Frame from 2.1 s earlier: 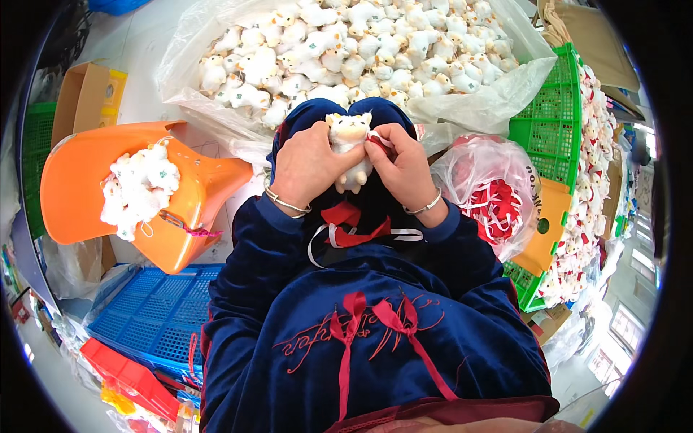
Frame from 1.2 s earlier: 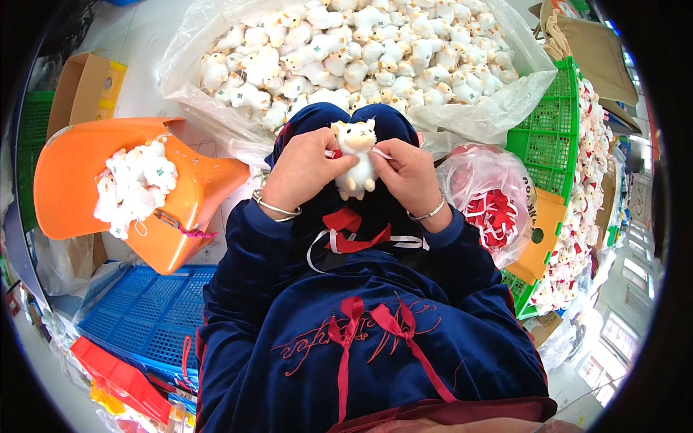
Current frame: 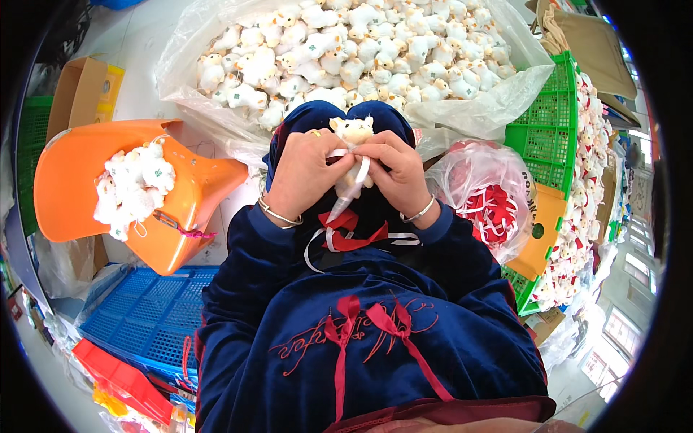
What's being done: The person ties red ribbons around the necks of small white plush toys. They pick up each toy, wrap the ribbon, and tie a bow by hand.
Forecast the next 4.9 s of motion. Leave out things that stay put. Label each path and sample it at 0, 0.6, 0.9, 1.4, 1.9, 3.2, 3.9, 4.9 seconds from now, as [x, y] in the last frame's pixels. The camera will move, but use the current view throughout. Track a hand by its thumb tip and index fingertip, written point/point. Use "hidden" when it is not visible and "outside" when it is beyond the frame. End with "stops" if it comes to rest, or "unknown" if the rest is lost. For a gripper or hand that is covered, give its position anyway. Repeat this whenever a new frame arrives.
red cape with pale ribbon ties: [355, 160] [347, 157] [346, 148] [366, 141] [357, 149] [360, 145] [356, 145] [345, 154]
left hand: [352, 157]/[342, 152] [361, 157]/[364, 149] [355, 154]/[354, 151] [355, 151]/[355, 144] [355, 153]/[350, 146] [342, 155]/[337, 151] [343, 154]/[338, 150] [238, 91]/[259, 87]
right hand: [363, 161]/[358, 150] [379, 147]/[364, 125] [367, 147]/[366, 137] [380, 135]/[380, 140] [361, 148]/[367, 142] [383, 144]/[393, 146] [369, 146]/[378, 142] [362, 153]/[368, 150]

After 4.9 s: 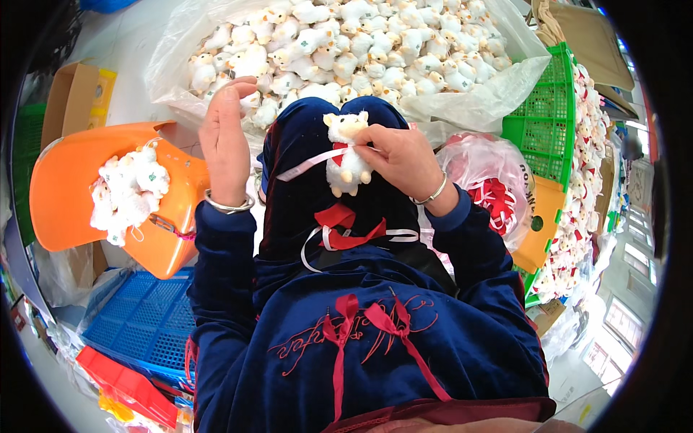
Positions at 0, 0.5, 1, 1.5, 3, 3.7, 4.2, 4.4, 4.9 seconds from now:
red cape with pale ribbon ties: [340, 152] [350, 142] [359, 143] [358, 142] [359, 142] [357, 141] [365, 138] stops
left hand: [227, 92]/[249, 86] [346, 143]/[354, 146] [350, 144]/[354, 143] [352, 147]/[353, 144] [357, 149]/[363, 138] [361, 145]/[364, 141] [360, 142]/[364, 138] [360, 143]/[362, 141] [357, 146]/[358, 144]
right hand: [357, 150]/[363, 146] [354, 152]/[357, 142] [361, 148]/[365, 143] [361, 147]/[372, 147] [368, 142]/[366, 142] [362, 137]/[368, 136] [374, 130]/[372, 132] [378, 139]/[380, 142] [397, 128]/[390, 157]

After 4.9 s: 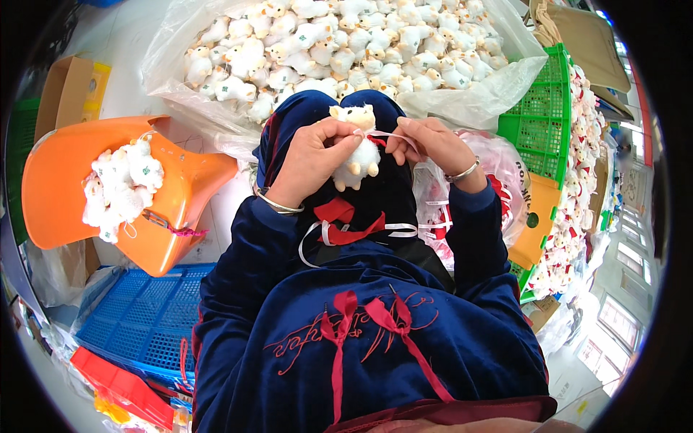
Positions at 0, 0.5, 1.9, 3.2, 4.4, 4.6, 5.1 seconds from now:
red cape with pale ribbon ties: [369, 135] [368, 133] hidden [361, 133] [360, 143] [360, 140] [348, 143]
left hand: [358, 139]/[359, 138] [359, 139]/[360, 136] [366, 139]/[364, 142] [357, 137]/[355, 137] [354, 142]/[352, 143] [345, 143]/[341, 143] [333, 123]/[334, 147]
right hand: [399, 122]/[390, 151] [380, 137]/[377, 149] [366, 122]/[370, 124] [370, 140]/[371, 135] [364, 145]/[367, 141] [369, 145]/[371, 138] [391, 140]/[387, 137]

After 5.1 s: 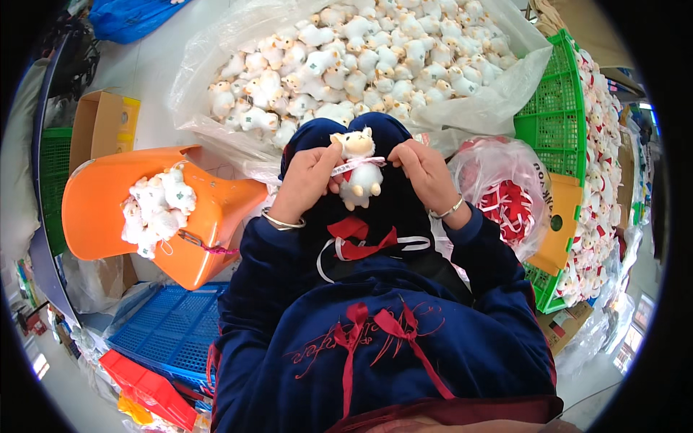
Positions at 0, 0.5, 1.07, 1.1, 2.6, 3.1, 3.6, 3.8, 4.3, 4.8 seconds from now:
red cape with pale ribbon ties: [355, 163] [371, 155] [373, 156] [373, 156] [361, 160] stops
left hand: [339, 147]/[344, 168] [359, 160]/[343, 167] [360, 164]/[346, 170] [360, 163]/[346, 170] [350, 158]/[344, 162] [340, 164]/[341, 164] [349, 169]/[343, 172] [351, 171]/[345, 173] [349, 152]/[340, 161] [343, 160]/[344, 165]
right hand: [395, 157]/[393, 154] [387, 151]/[385, 145] [398, 147]/[397, 145] [392, 149]/[391, 145] [376, 162]/[372, 158] [382, 152]/[375, 162] [380, 152]/[376, 152] [377, 154]/[377, 159] stops

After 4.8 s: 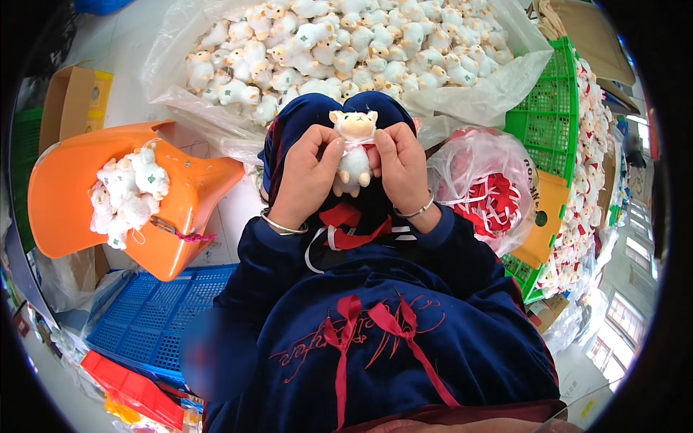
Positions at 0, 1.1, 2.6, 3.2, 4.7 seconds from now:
red cape with pale ribbon ties: [356, 143] [350, 151] [355, 154] [358, 152] [367, 153]
left hand: [341, 141]/[341, 148] [336, 121]/[345, 139] [360, 155]/[349, 146] [364, 181]/[352, 140] [361, 152]/[351, 149]
right hand: [377, 133]/[375, 144] [366, 148]/[368, 154] [382, 144]/[375, 155] [403, 131]/[386, 140] [376, 155]/[375, 151]

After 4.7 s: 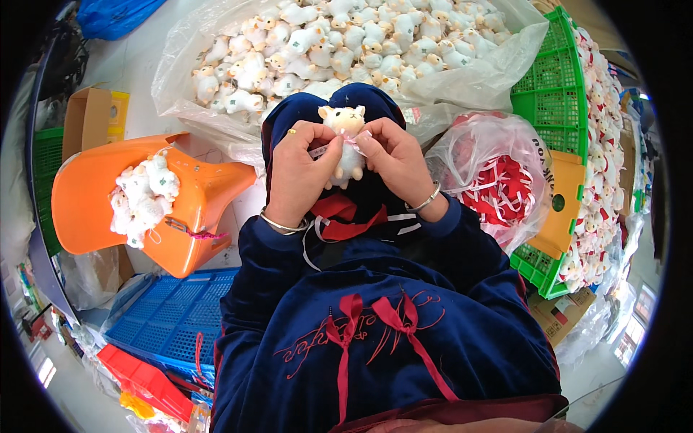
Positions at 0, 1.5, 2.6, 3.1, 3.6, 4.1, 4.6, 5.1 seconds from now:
small white plush toy: [345, 146] [345, 148] [343, 149] [372, 141] [376, 146] [373, 148] [367, 146] [361, 144]
red cape with pale ribbon ties: [349, 141] [348, 142] [346, 147] [373, 152] [387, 152] [380, 153] [369, 144] [362, 146]
left hand: [341, 140]/[332, 138] [336, 140]/[332, 146] [348, 163]/[327, 136] [361, 174]/[351, 141] [371, 156]/[361, 161] [362, 149]/[361, 156] [337, 128]/[347, 146] [330, 130]/[335, 140]
right hand: [358, 142]/[359, 139] [357, 138]/[358, 144] [375, 131]/[365, 136] [364, 162]/[368, 134] [365, 163]/[371, 131] [381, 149]/[368, 127] [368, 159]/[364, 117] [359, 161]/[366, 113]

